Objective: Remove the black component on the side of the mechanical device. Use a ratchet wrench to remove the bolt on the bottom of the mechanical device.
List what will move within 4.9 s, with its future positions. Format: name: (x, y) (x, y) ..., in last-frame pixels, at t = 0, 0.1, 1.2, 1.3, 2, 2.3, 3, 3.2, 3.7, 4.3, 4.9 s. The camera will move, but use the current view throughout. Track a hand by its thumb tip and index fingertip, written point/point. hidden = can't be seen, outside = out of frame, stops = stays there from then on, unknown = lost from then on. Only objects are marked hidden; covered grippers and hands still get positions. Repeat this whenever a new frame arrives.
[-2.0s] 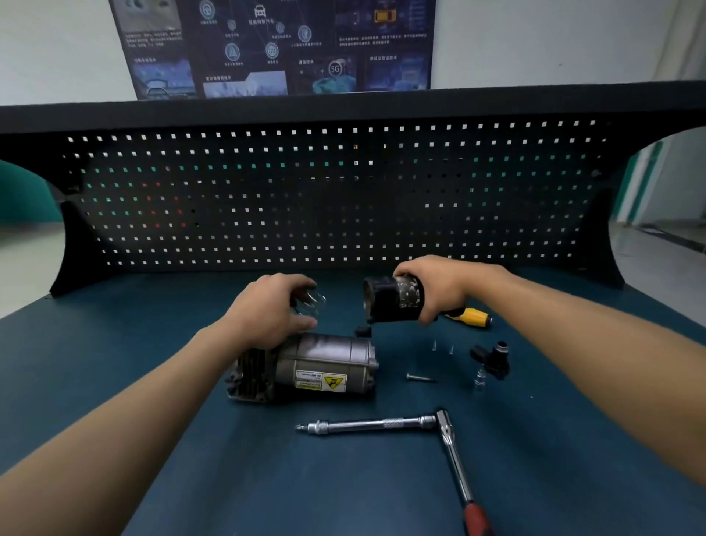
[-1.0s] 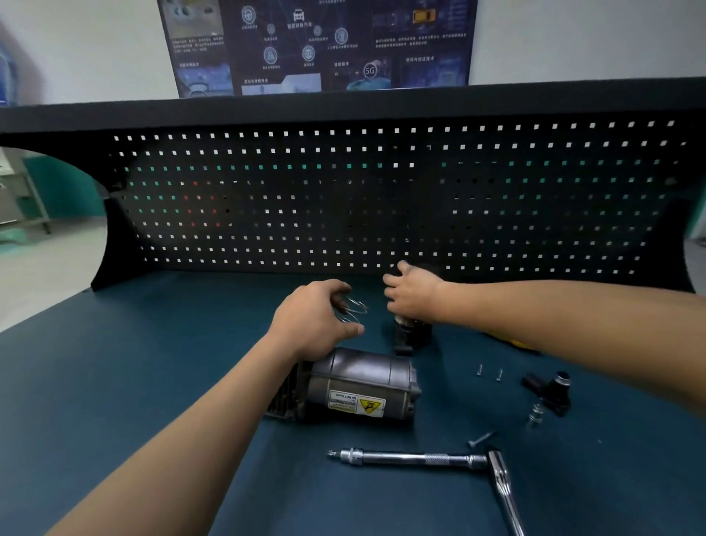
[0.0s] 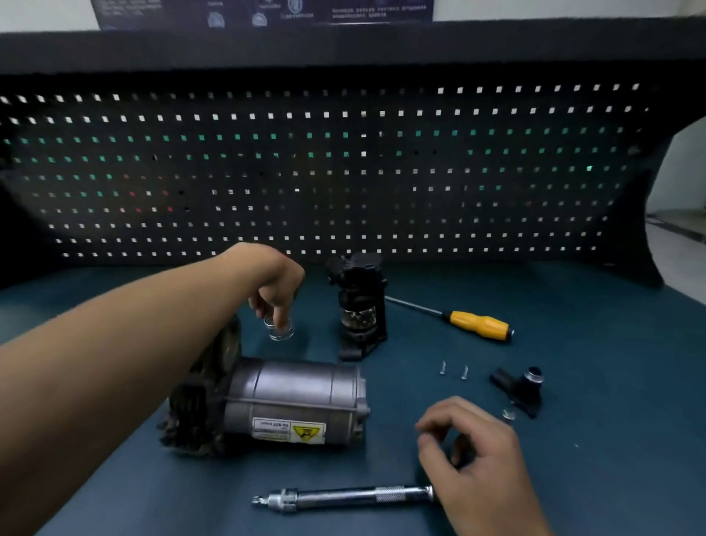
large metal coil spring: (280, 327) (284, 328) (295, 351) stops
gray metal motor device: (268, 402) (268, 402) (264, 413) (262, 420) (223, 464) (216, 443) (209, 506) (232, 523) (232, 510) (233, 515) outside
red-handled ratchet wrench with extension: (386, 495) (386, 495) (386, 495) (386, 495) outside outside (581, 490) (574, 490) (560, 496) (560, 497) (562, 504)
left hand: (276, 330)/(275, 305) (282, 332)/(277, 309) (249, 333)/(217, 354) (242, 341)/(215, 356) (152, 420)/(175, 392) (137, 425)/(155, 369) (302, 410)/(304, 357) (328, 452)/(345, 402) (333, 411)/(334, 381) (330, 407)/(330, 367) (332, 403)/(353, 383)
right hand: (422, 437)/(419, 446) (420, 439)/(418, 446) (416, 452)/(412, 468) (424, 463)/(418, 471) outside/(428, 483) outside/(494, 522) (506, 426)/(512, 437) (509, 418)/(515, 429) (496, 435)/(501, 441) stops

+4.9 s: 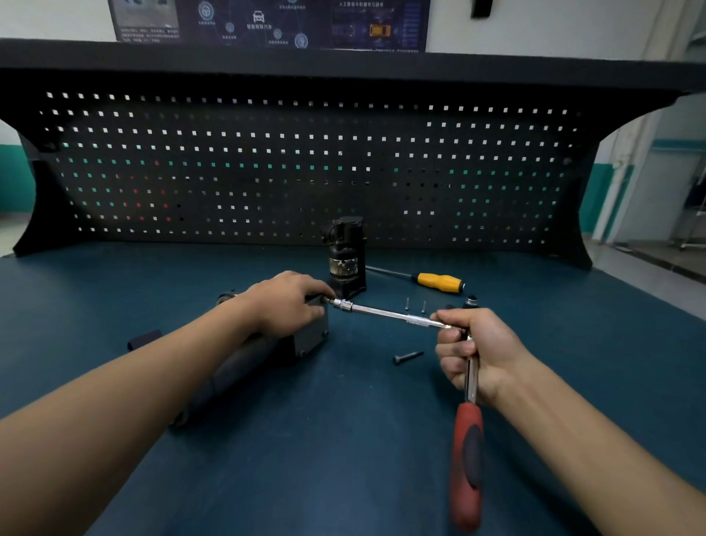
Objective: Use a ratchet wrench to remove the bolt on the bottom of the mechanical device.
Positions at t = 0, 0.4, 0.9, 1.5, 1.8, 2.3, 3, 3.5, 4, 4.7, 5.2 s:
gray metal motor device: (254, 356) (255, 357) (253, 359) (225, 344) (225, 344) (225, 344) (222, 341) (222, 339) (220, 339) (226, 347) (226, 347)
red-handled ratchet wrench with extension: (470, 347) (471, 349) (472, 351) (470, 351) (442, 395) (457, 347) (456, 345) (458, 347) (459, 340) (449, 348) (453, 337)
left hand: (321, 307)/(337, 298) (321, 307)/(337, 299) (321, 306)/(337, 299) (366, 361)/(371, 294) (470, 451)/(484, 365) (352, 303)/(361, 254) (320, 295)/(319, 284) (324, 292)/(316, 290) (330, 293)/(315, 290) (379, 326)/(355, 302) (382, 292)/(356, 311)
right hand: (433, 315)/(435, 317) (435, 317)/(437, 319) (437, 317)/(436, 319) (439, 313)/(441, 320) (425, 307)/(415, 322) (437, 303)/(437, 315) (435, 301)/(435, 314) (437, 300)/(438, 314) (437, 291)/(438, 308) (432, 296)/(427, 314) (447, 308)/(428, 300)

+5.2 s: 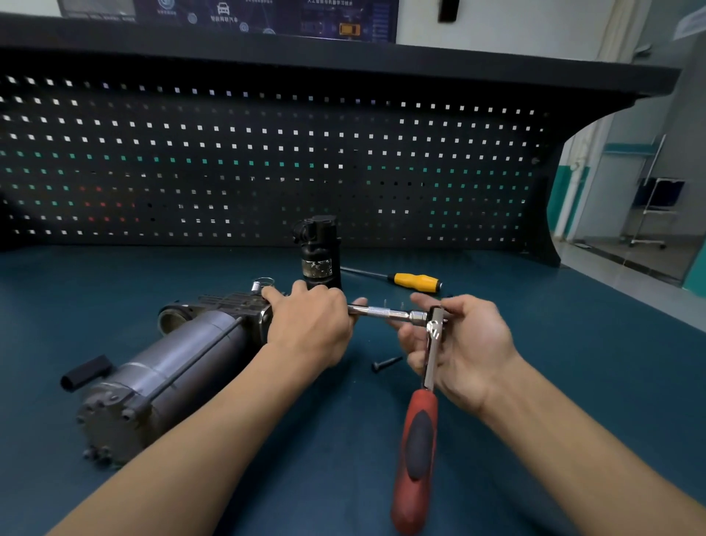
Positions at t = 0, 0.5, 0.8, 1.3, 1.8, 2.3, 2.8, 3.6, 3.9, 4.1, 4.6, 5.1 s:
gray metal motor device: (182, 365) (182, 365) (182, 365) (182, 365) (192, 365) (196, 370) (201, 373) (203, 373) (205, 373) (204, 373) (199, 373) (200, 376)
red-handled ratchet wrench with extension: (434, 340) (428, 328) (427, 331) (434, 304) (436, 321) (418, 319) (418, 312) (435, 319) (437, 314) (436, 310) (418, 318) (439, 311)
left hand: (358, 295)/(331, 317) (352, 287)/(327, 309) (352, 287)/(331, 311) (346, 296)/(327, 313) (285, 329)/(280, 286) (279, 325)/(296, 300) (282, 317)/(297, 309) (281, 320)/(296, 309) (282, 323)/(296, 308) (281, 323)/(295, 307) (284, 328)/(300, 309) (285, 327)/(296, 313)
right hand: (428, 311)/(407, 303) (435, 352)/(408, 284) (401, 366)/(393, 287) (408, 265)/(412, 319) (396, 311)/(386, 309) (393, 323)/(375, 320) (386, 307)/(395, 339) (395, 310)/(397, 314) (391, 323)/(396, 323) (391, 319)/(397, 321) (396, 307)/(387, 300) (411, 272)/(397, 314)

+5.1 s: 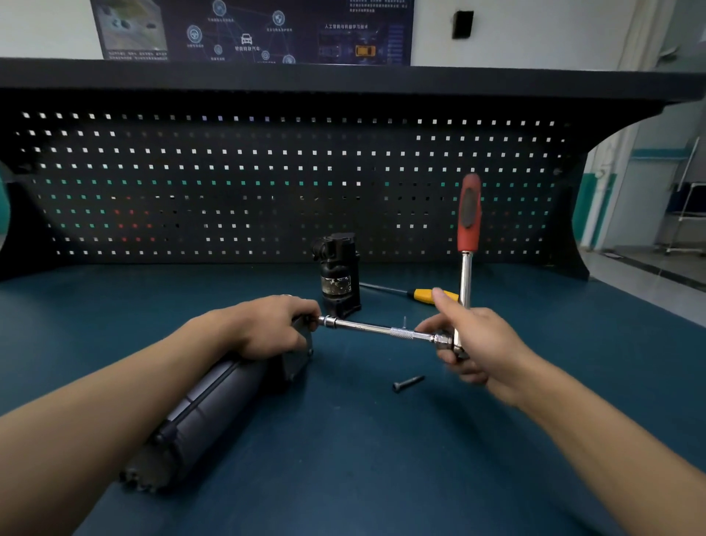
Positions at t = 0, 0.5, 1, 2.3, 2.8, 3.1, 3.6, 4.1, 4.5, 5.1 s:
red-handled ratchet wrench with extension: (461, 329) (473, 341) (464, 329) (471, 347) (470, 347) (467, 336) (471, 330) (472, 338) (478, 332) (477, 332)
left hand: (304, 345)/(316, 331) (305, 345)/(322, 332) (305, 347)/(323, 333) (305, 343)/(319, 331) (302, 344)/(327, 323) (304, 345)/(326, 329) (302, 341)/(321, 330) (306, 347)/(324, 332) (306, 348)/(332, 325) (306, 349)/(324, 335)
right hand: (431, 289)/(417, 333) (433, 322)/(434, 336) (425, 335)/(427, 342) (431, 321)/(448, 347) (420, 346)/(425, 345) (419, 341)/(419, 343) (426, 315)/(449, 352) (438, 315)/(450, 337) (434, 328)/(436, 341) (431, 318)/(438, 342)

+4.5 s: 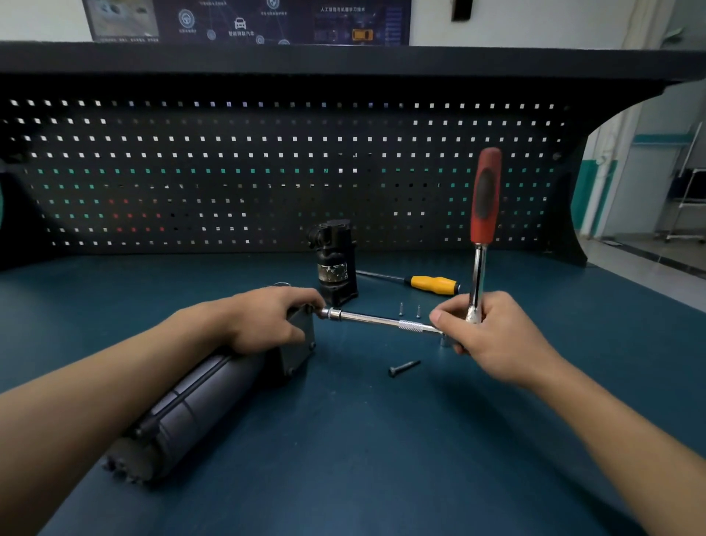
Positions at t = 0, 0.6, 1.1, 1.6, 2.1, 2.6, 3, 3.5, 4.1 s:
red-handled ratchet wrench with extension: (473, 316) (472, 316) (477, 325) (479, 333) (481, 324) (479, 333) (481, 327) (483, 321) (480, 335)
left hand: (302, 335)/(328, 311) (302, 335)/(319, 322) (303, 338)/(321, 324) (303, 339)/(322, 326) (303, 337)/(331, 311) (302, 338)/(321, 323) (301, 338)/(325, 316) (303, 336)/(320, 325) (303, 338)/(323, 327)
right hand: (429, 313)/(431, 326) (426, 303)/(433, 327) (439, 296)/(428, 333) (436, 312)/(426, 324) (429, 316)/(439, 343) (429, 320)/(431, 322) (443, 323)/(463, 334) (432, 301)/(445, 340) (436, 312)/(456, 335)

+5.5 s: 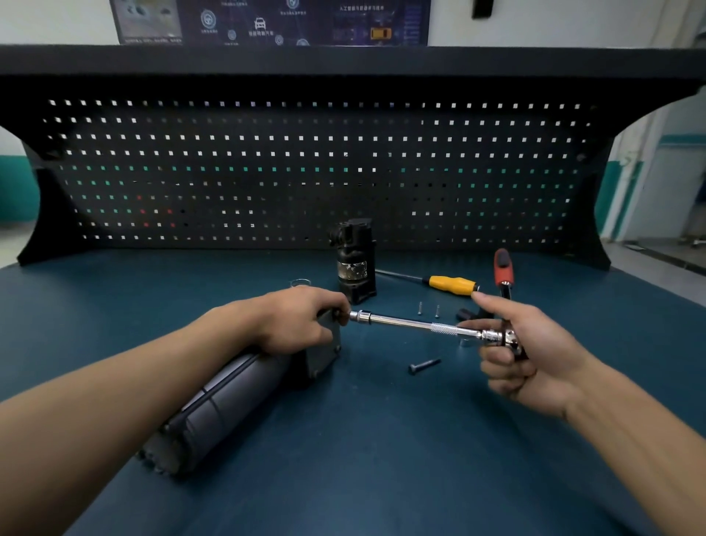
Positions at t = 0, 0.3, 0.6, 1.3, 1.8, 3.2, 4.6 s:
left hand: (330, 334)/(346, 322) (329, 335)/(345, 322) (327, 334)/(352, 316) (328, 335)/(344, 320) (329, 332)/(345, 317) (328, 332)/(355, 304) (327, 331)/(344, 320)
right hand: (466, 295)/(467, 332) (456, 312)/(464, 338) (451, 327)/(454, 333) (451, 336)/(451, 320) (471, 288)/(458, 336) (452, 327)/(451, 325) (458, 308)/(457, 335)

